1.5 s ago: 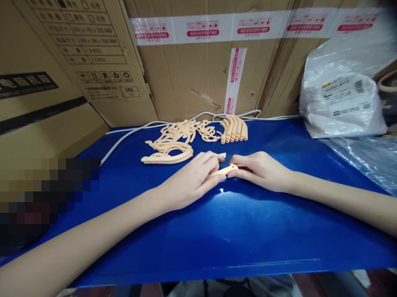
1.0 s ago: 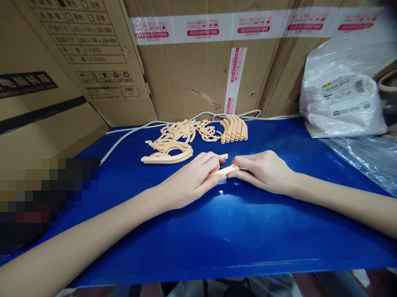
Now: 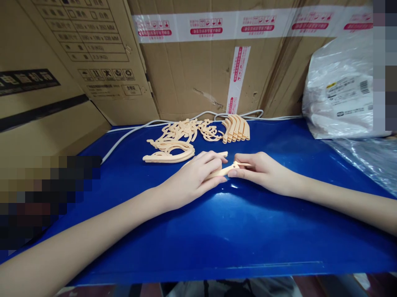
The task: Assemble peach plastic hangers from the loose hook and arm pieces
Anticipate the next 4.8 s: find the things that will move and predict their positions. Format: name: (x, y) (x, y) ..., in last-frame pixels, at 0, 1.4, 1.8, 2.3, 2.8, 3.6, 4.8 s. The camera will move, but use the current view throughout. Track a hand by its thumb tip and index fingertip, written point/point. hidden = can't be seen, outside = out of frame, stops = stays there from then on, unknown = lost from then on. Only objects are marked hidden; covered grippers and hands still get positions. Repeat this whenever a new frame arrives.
peach plastic hanger hook: (243, 164) (243, 165) (243, 170) (241, 172) (241, 172) (240, 173) (243, 168)
right hand: (230, 173)/(244, 176) (230, 175)/(244, 178) (230, 180)/(247, 179) (231, 183)/(242, 179) (231, 183)/(241, 179) (231, 183)/(242, 179) (233, 180)/(248, 177)

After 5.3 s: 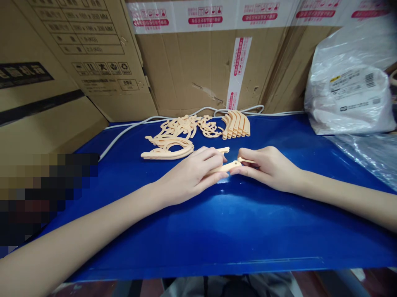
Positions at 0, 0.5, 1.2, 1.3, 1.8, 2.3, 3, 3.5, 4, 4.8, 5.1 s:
peach plastic hanger hook: (247, 161) (246, 164) (245, 166) (245, 167) (243, 169) (243, 170) (241, 170) (246, 170) stops
left hand: (228, 174)/(217, 179) (228, 176)/(220, 179) (226, 179)/(220, 184) (226, 180)/(220, 184) (228, 180)/(222, 185) (229, 183)/(223, 188) (228, 183)/(222, 188) (226, 179)/(222, 184) stops
right hand: (233, 172)/(250, 171) (233, 172)/(250, 172) (232, 174)/(249, 177) (232, 174)/(248, 177) (235, 177)/(246, 174) (234, 181)/(248, 174) (234, 179)/(245, 171) (234, 176)/(245, 177) (233, 176)/(247, 176) (233, 176)/(247, 181) (232, 174)/(246, 179)

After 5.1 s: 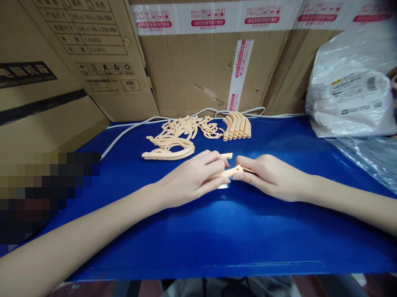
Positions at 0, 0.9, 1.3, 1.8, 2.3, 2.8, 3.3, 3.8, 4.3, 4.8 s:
peach folding hanger arms: (227, 172) (226, 175) (229, 180) (229, 184) (226, 178) (220, 187) (212, 196) (211, 203) (215, 196) (220, 195)
peach plastic hanger hook: (246, 169) (241, 173) (249, 178) (248, 175) (239, 171) (236, 167) (240, 188) (228, 187) (226, 183) (227, 184)
left hand: (228, 179)/(220, 184) (228, 183)/(216, 188) (229, 188)/(218, 193) (231, 193)/(223, 196) (228, 184)/(215, 188) (223, 178)/(220, 181) (211, 173)/(222, 172) (215, 170)/(221, 174) (217, 171)/(217, 172) (220, 175)/(219, 179)
right hand: (234, 176)/(247, 180) (235, 178)/(244, 177) (235, 185)/(247, 182) (234, 188)/(244, 186) (231, 181)/(233, 171) (233, 180)/(234, 177) (234, 206)/(234, 185) (239, 221)/(226, 196) (244, 203)/(225, 192) (239, 199)/(222, 189)

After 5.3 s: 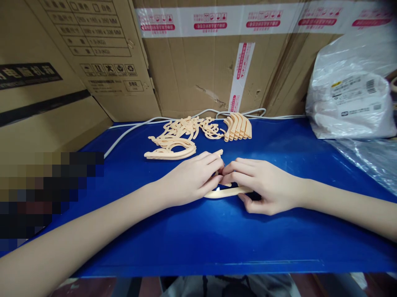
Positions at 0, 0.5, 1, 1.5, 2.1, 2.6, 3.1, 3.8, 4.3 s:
peach folding hanger arms: (223, 192) (225, 192) (225, 191) (220, 187) (223, 183) (230, 182) (230, 184) (220, 165) (219, 163)
peach plastic hanger hook: (227, 183) (228, 183) (224, 184) (219, 177) (230, 175) (233, 172) (232, 174) (224, 154) (222, 150)
left hand: (222, 177)/(222, 179) (224, 176)/(225, 178) (226, 180)/(227, 180) (206, 172)/(227, 169) (209, 170)/(227, 167) (211, 176)/(227, 170) (225, 197)/(233, 166) (224, 180)/(221, 145) (219, 173)/(219, 140)
right hand: (243, 195)/(224, 188) (239, 195)/(226, 189) (243, 191)/(230, 191) (244, 175)/(231, 178) (240, 163)/(232, 167) (241, 160)/(238, 162) (239, 169)/(233, 170) (237, 155)/(244, 165) (240, 152)/(246, 164)

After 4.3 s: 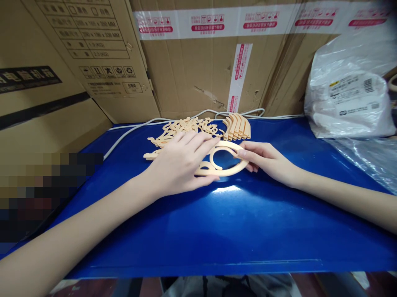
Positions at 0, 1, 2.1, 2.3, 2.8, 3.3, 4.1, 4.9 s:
peach folding hanger arms: (217, 163) (170, 146) (170, 146) (172, 146) (174, 146) (174, 146) (174, 145) (169, 148)
peach plastic hanger hook: (220, 151) (174, 141) stops
left hand: (218, 174)/(218, 141) (168, 153)/(170, 135) (172, 157)/(176, 130) (179, 161)/(181, 132) (180, 161)/(183, 133) (181, 161)/(182, 132) (181, 161)/(183, 131) (221, 183)/(219, 156)
right hand: (238, 152)/(244, 164) (234, 169)/(225, 158) stops

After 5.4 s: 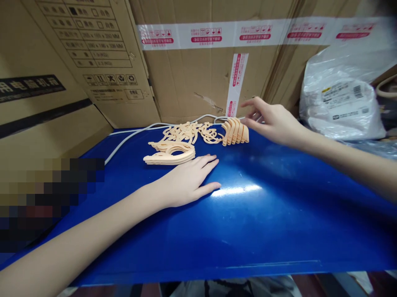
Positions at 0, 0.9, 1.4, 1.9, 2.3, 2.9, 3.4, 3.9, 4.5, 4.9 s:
peach folding hanger arms: (245, 130) (243, 128) (248, 121) (221, 177) (221, 178) (224, 180) (224, 180) (226, 179) stops
peach plastic hanger hook: hidden hidden hidden hidden hidden (216, 134) (223, 121) (240, 157) (234, 153) (237, 154)
left hand: (221, 186)/(220, 162) (220, 187)/(219, 162) (220, 186)/(219, 157) (219, 176)/(214, 176) (221, 182)/(212, 179) (220, 183)/(212, 179) (220, 183)/(212, 179) (220, 182)/(215, 178) (220, 184)/(212, 180) (220, 183)/(212, 181)
right hand: (242, 125)/(240, 113) (236, 125)/(242, 122) (242, 119)/(239, 115) (229, 182)/(226, 178) (226, 180)/(231, 178) (215, 136)/(220, 136) (223, 122)/(223, 122) (243, 149)/(240, 152) (240, 151)/(235, 158) (234, 149)/(236, 157)

